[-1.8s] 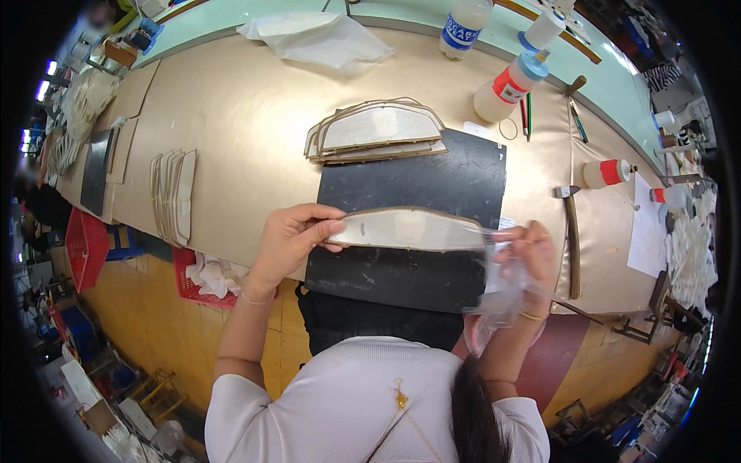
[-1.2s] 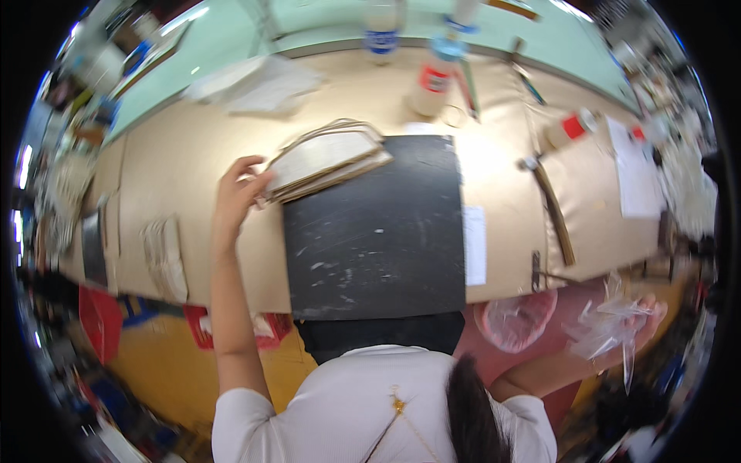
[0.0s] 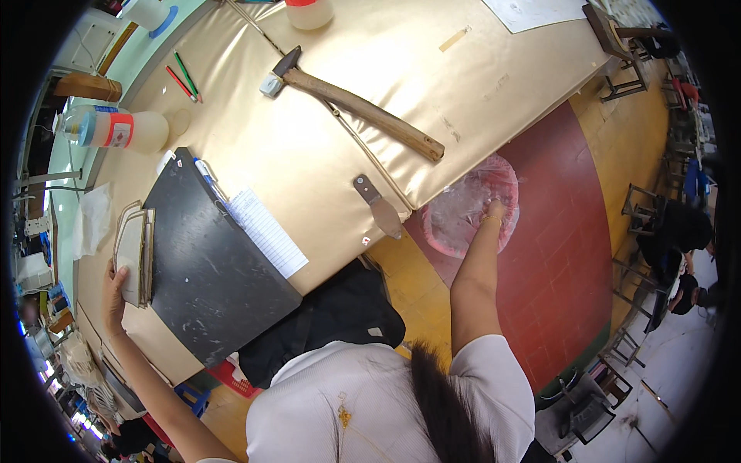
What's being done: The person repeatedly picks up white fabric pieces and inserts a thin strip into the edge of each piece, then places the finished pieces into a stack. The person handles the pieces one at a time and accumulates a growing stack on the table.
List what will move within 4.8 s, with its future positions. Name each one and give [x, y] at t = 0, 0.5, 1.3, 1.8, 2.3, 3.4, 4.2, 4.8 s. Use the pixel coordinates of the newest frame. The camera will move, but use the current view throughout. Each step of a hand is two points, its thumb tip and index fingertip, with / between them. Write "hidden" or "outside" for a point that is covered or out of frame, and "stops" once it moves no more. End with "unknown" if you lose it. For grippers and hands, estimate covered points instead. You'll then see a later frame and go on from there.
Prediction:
bunch of clear plastic strips: [472, 211] [460, 227] [460, 227] hidden hidden hidden hidden hidden
stack of white brown-edged fabric pieces: [134, 255] [144, 250] [149, 281] [154, 285] [175, 298] [154, 321] [166, 335] [156, 313]
yellow rubber band: [184, 120] [184, 120] [184, 120] hidden hidden [186, 119] [146, 330] [127, 382]
small white paper label: [166, 161] [166, 161] [166, 161] [186, 150] [180, 141] hidden hidden [156, 319]
left hand: [124, 269]/[123, 255] [152, 274]/[123, 253] [179, 299]/[129, 270] [175, 305]/[148, 277] [161, 298]/[177, 270] [147, 342]/[163, 295] [152, 318]/[156, 295] [146, 329]/[162, 287]
right hand: [492, 197]/[490, 197] [489, 189]/[486, 189] [425, 149]/[407, 113] [193, 142]/[204, 125] [187, 125]/[200, 117] [198, 115]/[200, 105] [165, 341]/[144, 291] [196, 434]/[157, 413]

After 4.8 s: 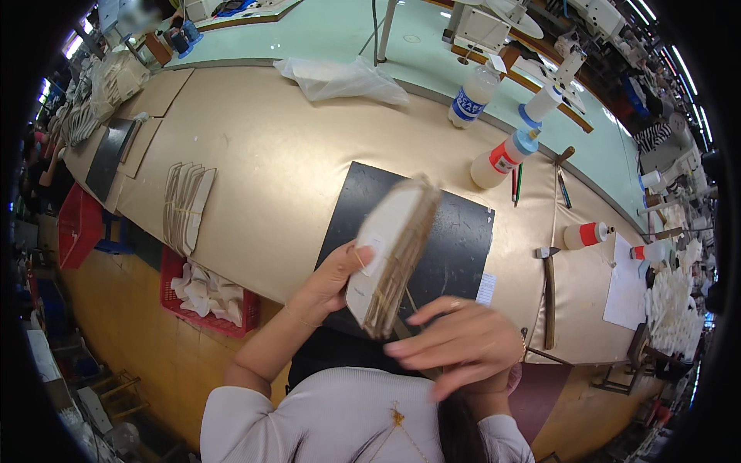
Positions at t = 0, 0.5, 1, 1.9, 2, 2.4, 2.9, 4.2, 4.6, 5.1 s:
stack of white brown-edged fabric pieces: [391, 257] [417, 255] [345, 286] [166, 207] [160, 204] [176, 215] [182, 207] [178, 206] [178, 206] [185, 214]
yellow rubber band: [405, 295] [404, 295] [373, 295] [169, 214] [160, 210] [176, 223] [186, 221] [183, 206] [183, 206] [189, 216]
small white paper label: [372, 253] [385, 289] [269, 257] [167, 221] [161, 218] [166, 223] [173, 214] [167, 204] [167, 204] [172, 215]
left hand: [373, 253]/[389, 239] [379, 287]/[406, 231] [371, 295]/[359, 236] [171, 214]/[155, 205] [164, 213]/[157, 206] [166, 223]/[167, 213] [170, 217]/[178, 204] [131, 204]/[129, 176] [183, 202]/[192, 202] [182, 201]/[200, 199]
right hand: [449, 398]/[418, 356] [498, 268]/[464, 209] [381, 330]/[360, 252] [335, 193]/[332, 171] [345, 168]/[346, 149] [414, 64]/[415, 63] [433, 48]/[443, 49] [223, 208]/[187, 141] [230, 219]/[221, 155] [226, 224]/[216, 177]

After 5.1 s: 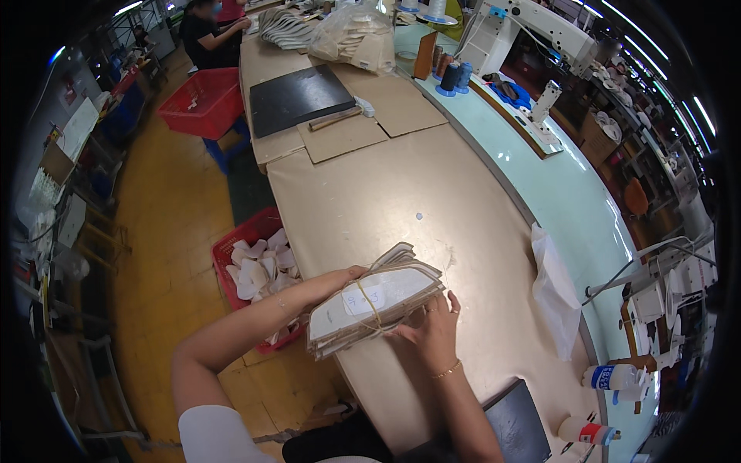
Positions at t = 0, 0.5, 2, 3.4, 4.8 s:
stack of white brown-edged fabric pieces: [373, 306] [369, 413] outside outside [127, 363]
banded bundle of white fabric pieces: [376, 317] [372, 404] outside outside [135, 344]
yellow rubber band: [370, 306] [356, 421] outside outside hidden
small white paper label: [362, 299] [341, 418] hidden outside hidden
left hand: [367, 271]/[380, 281] [343, 375]/[381, 387] [286, 448]/[335, 446] outside [118, 351]/[156, 352]
right hand: [389, 334]/[419, 287] [403, 437]/[436, 367] outside/[404, 439] outside [73, 393]/[81, 385]

